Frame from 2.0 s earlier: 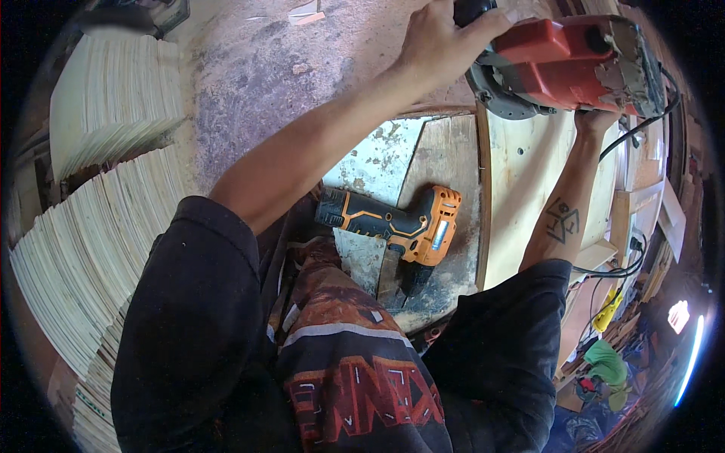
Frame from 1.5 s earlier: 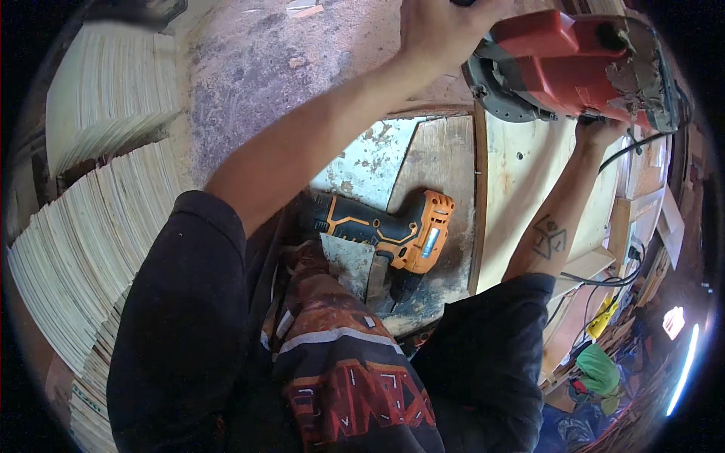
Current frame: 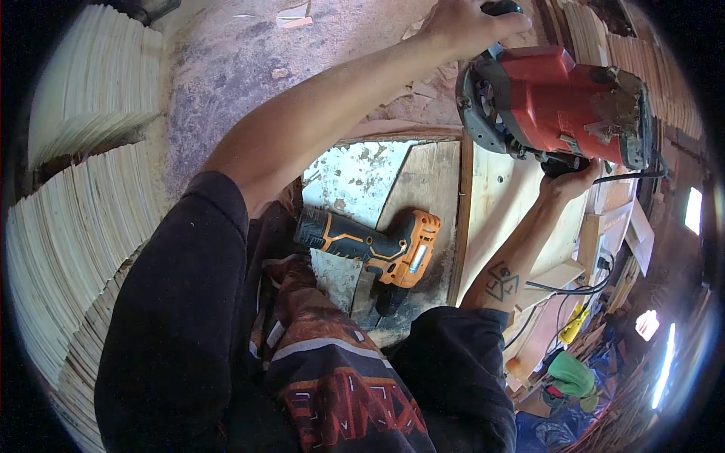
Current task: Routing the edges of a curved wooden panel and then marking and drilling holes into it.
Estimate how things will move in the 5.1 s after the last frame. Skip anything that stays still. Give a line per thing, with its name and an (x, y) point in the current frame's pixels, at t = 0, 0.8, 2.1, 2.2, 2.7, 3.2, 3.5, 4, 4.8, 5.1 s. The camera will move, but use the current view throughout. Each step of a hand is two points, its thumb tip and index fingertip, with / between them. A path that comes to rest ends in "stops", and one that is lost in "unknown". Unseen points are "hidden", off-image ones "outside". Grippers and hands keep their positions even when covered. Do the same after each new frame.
red electric router: (555, 108) (549, 120) (550, 130) (550, 131) (550, 136) (543, 135) (538, 134) (549, 135) (558, 97) (561, 86)
left hand: (537, 9)/(518, 17) (519, 46)/(490, 45) (531, 32)/(510, 44) (536, 26)/(514, 35) (528, 41)/(509, 41) (504, 61)/(488, 49) (499, 57)/(479, 52) (548, 25)/(532, 34) outside/(525, 3) outside
right hand: (596, 156)/(587, 135) (599, 151)/(594, 129) (590, 180)/(582, 157) (585, 195)/(571, 173) (584, 194)/(577, 174) (592, 181)/(589, 152) (586, 180)/(581, 154) (579, 208)/(578, 188) (595, 169)/(585, 151) (596, 160)/(587, 142)

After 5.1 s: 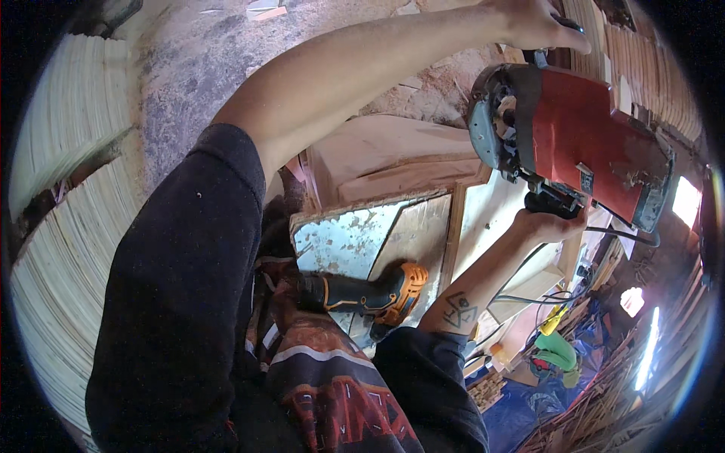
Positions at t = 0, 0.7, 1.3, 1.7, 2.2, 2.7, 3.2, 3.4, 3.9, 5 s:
red electric router: (569, 138) (518, 86) (507, 57) (512, 58) (515, 132) (516, 160) (527, 134) (517, 107) (588, 55) (514, 348)
left hand: (587, 38)/(552, 30) (525, 2)/(516, 11) outside outside (525, 50)/(506, 49) (548, 72)/(522, 61) (535, 49)/(519, 46) (517, 22)/(509, 23) outside (542, 341)/(542, 327)
right hand: (587, 211)/(582, 188) (545, 169)/(549, 165) (553, 157)/(535, 150) (554, 157)/(538, 151) (541, 195)/(529, 188) (524, 223)/(529, 218) (541, 205)/(529, 191) (539, 179)/(525, 169) (608, 175)/(601, 164) (489, 369)/(488, 364)

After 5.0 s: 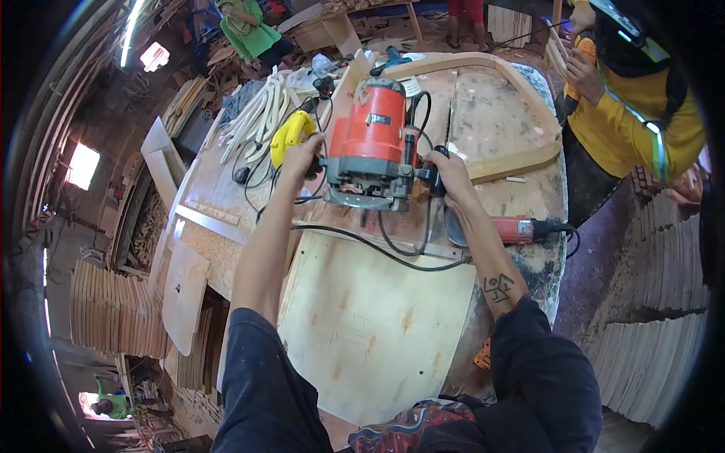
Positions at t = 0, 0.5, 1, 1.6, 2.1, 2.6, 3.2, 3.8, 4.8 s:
red electric router: (372, 145) (365, 176) (361, 184) stops
black router power cord: (408, 253) (408, 253) (408, 253) (408, 253) (408, 253) (390, 235) (386, 214) (386, 156) hidden
left hand: (322, 135)/(319, 153) (327, 172)/(325, 189) (325, 185)/(326, 192) (326, 333)/(321, 326) unknown
right hand: (427, 153)/(425, 160) (404, 171)/(403, 179) (389, 170)/(387, 176) (393, 168)/(395, 173) (393, 175)/(402, 177) (400, 260)/(398, 246) (405, 234)/(402, 228) (398, 330)/(386, 305) (445, 386)/(454, 371)

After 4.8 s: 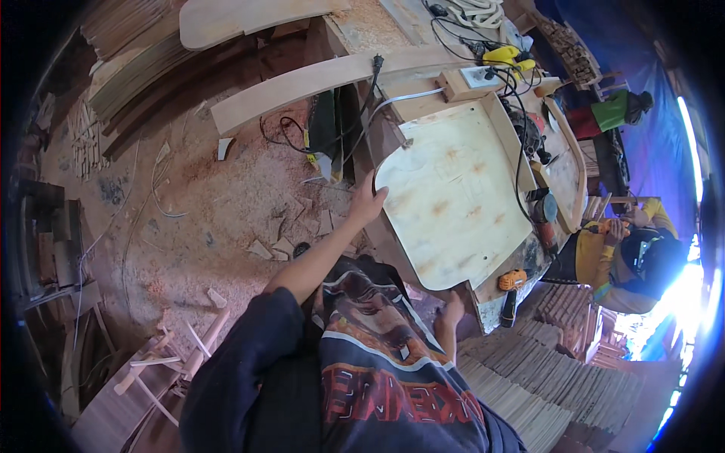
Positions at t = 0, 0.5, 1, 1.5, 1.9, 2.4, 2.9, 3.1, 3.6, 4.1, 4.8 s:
orange cordless drill: (511, 285) (511, 285) (511, 285) (504, 281) (541, 296) (542, 167) (510, 119) (512, 120) (510, 116) (510, 100) (525, 136)
left hand: (384, 191)/(367, 170) (385, 168)/(377, 150) (392, 148)/(381, 133) (379, 151)/(375, 134) (385, 155)/(387, 136) (432, 191)/(437, 173) (437, 195)/(442, 176) unknown
right hand: (447, 287)/(453, 281) (441, 284)/(439, 278) (463, 294)/(460, 287) (491, 300)/(511, 297) (527, 297)/(528, 293) (529, 161)/(536, 159) (496, 120)/(500, 123) (498, 120)/(501, 122) (496, 117)/(499, 116) (495, 104)/(498, 106) (509, 140)/(514, 136)

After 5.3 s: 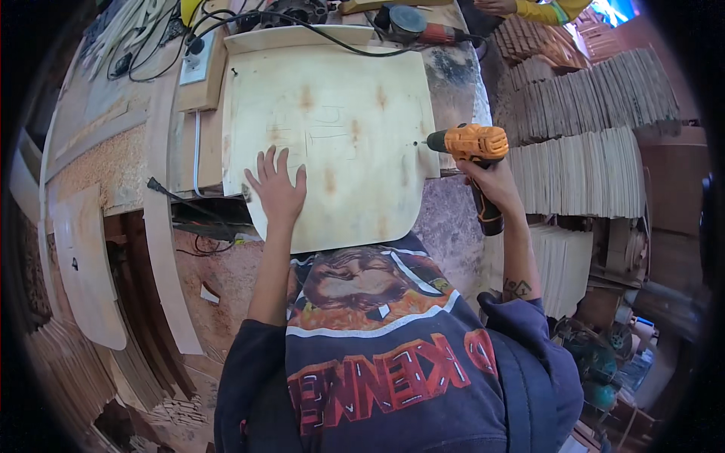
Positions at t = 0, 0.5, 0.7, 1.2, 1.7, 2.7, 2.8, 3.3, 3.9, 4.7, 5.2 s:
orange cordless drill: (476, 147) (466, 145) (466, 130) (463, 136) (472, 134) (471, 130) (476, 131) (470, 156) (441, 141) (456, 138) (456, 138)
left hand: (302, 168)/(284, 151) (296, 172)/(280, 154) (297, 172)/(281, 155) (301, 177)/(284, 159) (302, 176)/(285, 157) (298, 170)/(281, 153) (297, 171)/(280, 154) (293, 172)/(278, 157) (343, 177)/(338, 160) (253, 176)/(226, 169) (262, 174)/(232, 166)
right hand: (461, 162)/(463, 148) (453, 160)/(454, 150) (455, 149)/(456, 144) (456, 159)/(457, 154) (463, 156)/(465, 154) (462, 152)/(460, 147) (467, 153)/(466, 145) (468, 166)/(478, 138) (456, 157)/(456, 128) (406, 147)/(412, 143) (413, 148)/(417, 146)

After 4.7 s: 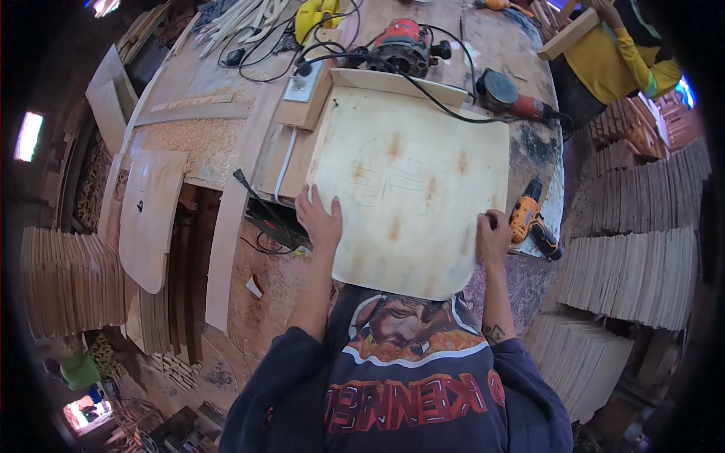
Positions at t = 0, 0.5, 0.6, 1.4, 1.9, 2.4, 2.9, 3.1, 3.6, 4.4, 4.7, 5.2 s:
small black screw: (484, 215) (485, 216) (482, 215) (485, 216) (488, 215) (489, 217) (495, 213) (508, 199) (546, 207) (502, 187) (414, 196) (417, 196)
right hand: (481, 215)/(487, 213) (487, 217)/(491, 217) (487, 218)/(492, 217) (483, 218)/(489, 219) (482, 219)/(488, 219) (482, 221)/(487, 218) (486, 215)/(490, 212) (492, 205)/(499, 203) (508, 197)/(521, 199) (474, 192)/(484, 193) (409, 202)/(413, 199) (412, 206)/(416, 203)

